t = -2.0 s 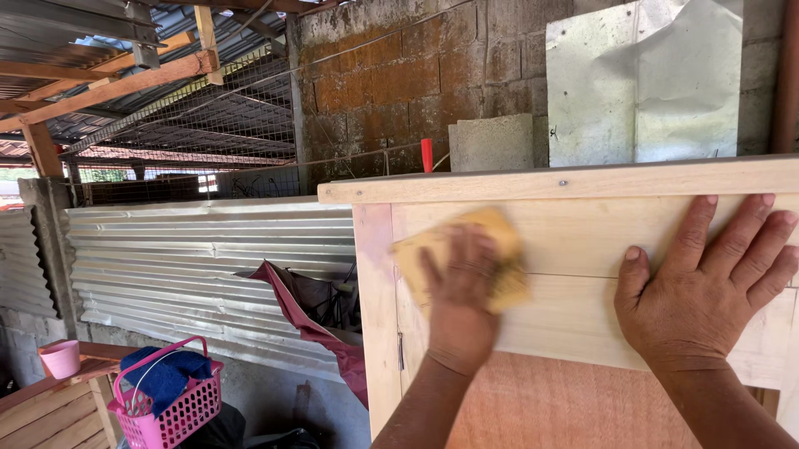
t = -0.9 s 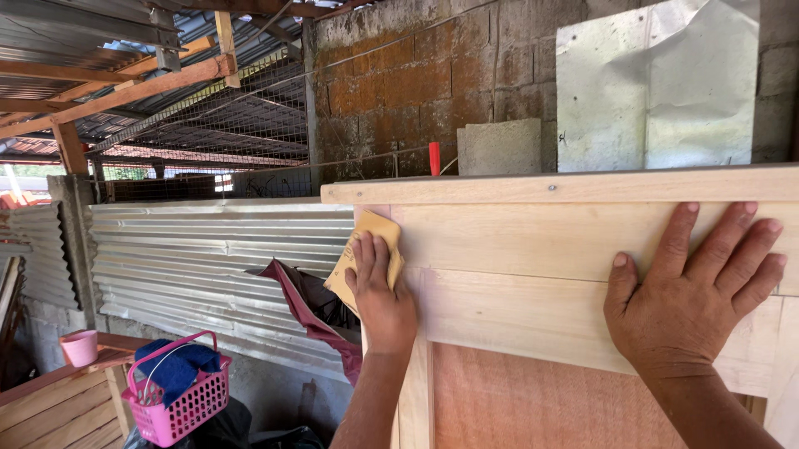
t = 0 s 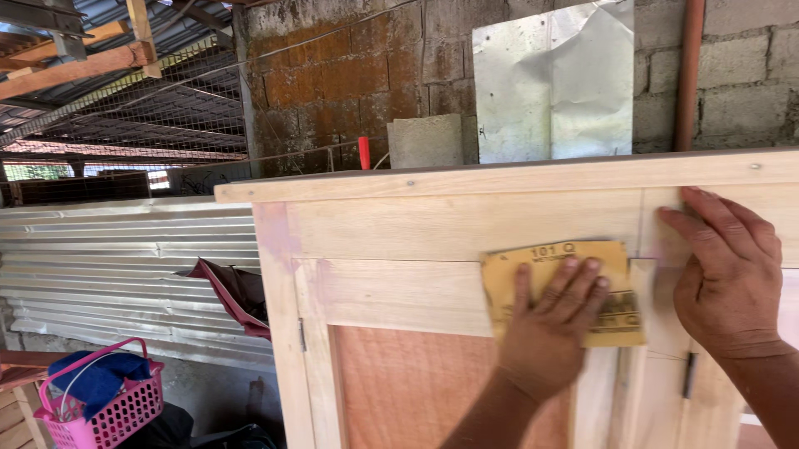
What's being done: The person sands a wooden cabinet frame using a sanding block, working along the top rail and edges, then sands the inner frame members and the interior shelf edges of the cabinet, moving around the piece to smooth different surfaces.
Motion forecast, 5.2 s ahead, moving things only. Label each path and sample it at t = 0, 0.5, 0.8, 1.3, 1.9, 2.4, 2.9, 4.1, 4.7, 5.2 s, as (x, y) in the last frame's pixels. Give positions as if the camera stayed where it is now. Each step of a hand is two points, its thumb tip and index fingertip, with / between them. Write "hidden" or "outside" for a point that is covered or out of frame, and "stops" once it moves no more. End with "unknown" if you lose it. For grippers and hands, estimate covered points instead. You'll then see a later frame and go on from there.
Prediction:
yellow-backed sandpaper sheet: (562, 294) (570, 291) (352, 285) (409, 310) (387, 298) (324, 325) (317, 325) (320, 313) (323, 335) (328, 347)
left hand: (559, 318)/(587, 273) (574, 317)/(589, 258) (397, 285)/(371, 251) (469, 319)/(440, 275) (423, 312)/(409, 270) (352, 323)/(322, 294) (344, 311)/(311, 292) (349, 311)/(315, 281) (354, 341)/(320, 307) (352, 332)/(322, 308)
right hand: (713, 248)/(675, 219) (759, 252)/(726, 214) (756, 255)/(726, 217) (739, 250)/(714, 216) (749, 263)/(720, 221) unknown

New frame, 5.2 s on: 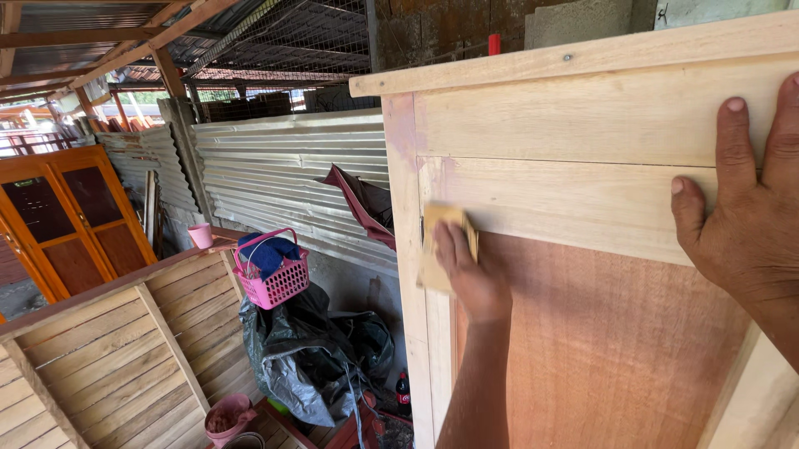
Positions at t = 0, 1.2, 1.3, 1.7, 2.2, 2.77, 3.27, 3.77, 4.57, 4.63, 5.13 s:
yellow-backed sandpaper sheet: (446, 248) (440, 287) (442, 268) (441, 305) (423, 342) (399, 285) (575, 153) (520, 87) hidden hidden outside
left hand: (471, 237)/(443, 210) (464, 279)/(437, 250) (463, 262)/(438, 239) (467, 294)/(437, 263) (433, 320)/(422, 301) (417, 259)/(395, 241) (584, 177)/(604, 107) (486, 110)/(479, 60) unknown
right hand: (691, 187)/(748, 128) (690, 190)/(745, 129) (690, 190)/(746, 131) (692, 193)/(745, 136) (692, 188)/(745, 127) (686, 187)/(741, 131) (704, 184)/(725, 123) outside/(774, 143) unknown

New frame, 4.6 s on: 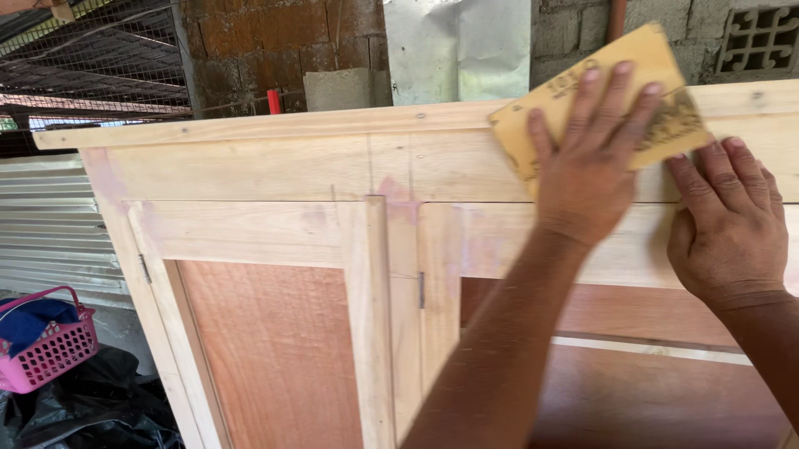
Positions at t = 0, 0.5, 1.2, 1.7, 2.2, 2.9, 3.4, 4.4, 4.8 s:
yellow-backed sandpaper sheet: (599, 112) (503, 104) (434, 100) (380, 99) (354, 100) (412, 115) (629, 85) (662, 99) (550, 94)
left hand: (608, 144)/(656, 57) (519, 134)/(552, 73) (468, 116)/(476, 67) (419, 95)/(406, 64) (380, 98)/(361, 64) (446, 109)/(432, 77) (649, 116)/(699, 59) (759, 73)/(732, 84) (583, 90)/(575, 103)
right hand: (691, 201)/(680, 155) (709, 198)/(715, 148) (717, 201)/(723, 149) (720, 199)/(727, 150) (707, 197)/(722, 147) (716, 215)/(712, 166) outside outside outside

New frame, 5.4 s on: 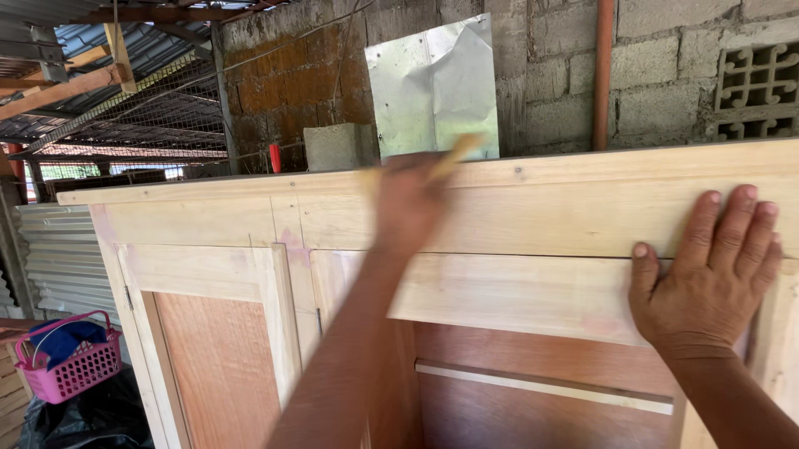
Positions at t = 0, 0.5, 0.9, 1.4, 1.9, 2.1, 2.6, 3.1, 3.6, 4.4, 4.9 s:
yellow-backed sandpaper sheet: (424, 168) (440, 168) (227, 181) (431, 166) (454, 173) (616, 174) (605, 174) (490, 178) (442, 168) (289, 168) (509, 252)
left hand: (436, 179)/(442, 164) (442, 197)/(456, 158) (266, 186)/(260, 164) (436, 205)/(454, 162) (468, 212)/(486, 176) (586, 212)/(652, 189) (586, 203)/(655, 177) (500, 202)/(550, 175) (446, 207)/(477, 171) (321, 192)/(318, 163) (493, 287)/(515, 237)
right hand: (645, 244)/(721, 190) (636, 245)/(712, 196) (649, 252)/(717, 211) (644, 251)/(703, 206) (632, 256)/(692, 204) (633, 257)/(693, 201) (655, 260)/(722, 212) (703, 269)/(705, 224) (697, 275)/(695, 223) (704, 279)/(709, 227) unknown

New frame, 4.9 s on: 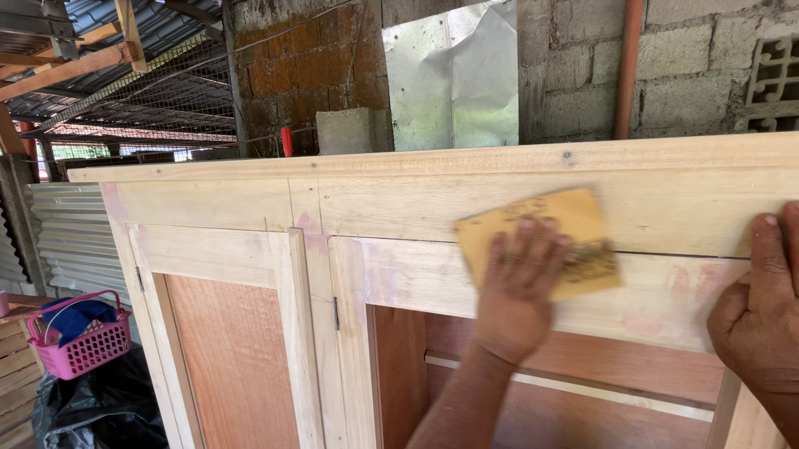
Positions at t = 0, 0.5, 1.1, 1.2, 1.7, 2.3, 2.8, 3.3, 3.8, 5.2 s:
yellow-backed sandpaper sheet: (538, 246) (519, 253) (425, 242) (608, 280) (397, 263) (458, 303) (489, 310) (570, 319) (629, 325) (621, 353)
left hand: (519, 281)/(547, 230) (520, 281)/(527, 229) (455, 273)/(445, 219) (583, 311)/(609, 255) (438, 277)/(404, 237) (502, 306)/(482, 266) (552, 327)/(508, 276) (589, 332)/(606, 292) (620, 341)/(642, 301) (562, 335)/(587, 309)

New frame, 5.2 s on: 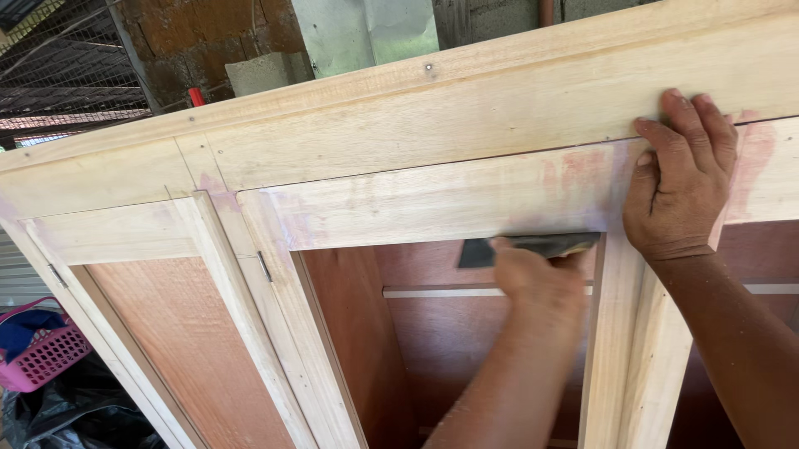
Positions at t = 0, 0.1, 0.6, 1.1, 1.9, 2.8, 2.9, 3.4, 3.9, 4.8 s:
yellow-backed sandpaper sheet: (528, 248) (523, 247) (523, 248) (524, 247) (345, 243) (297, 216) (363, 208) (347, 252) (400, 274) (338, 361)
left hand: (478, 243)/(500, 217) (478, 242)/(501, 217) (487, 238)/(513, 209) (489, 244)/(513, 220) (353, 258)/(367, 231) (337, 228)/(310, 181) (384, 239)/(383, 186) (344, 264)/(352, 244) (310, 243)/(325, 240) (327, 239)/(317, 207)
right hand: (652, 153)/(640, 132) (655, 153)/(639, 131) (653, 155)/(634, 134) (652, 154)/(635, 133) (659, 152)/(640, 128) (645, 158)/(643, 120) (619, 163)/(627, 119) (439, 284)/(443, 263) (406, 304)/(401, 283) (338, 340)/(351, 312)

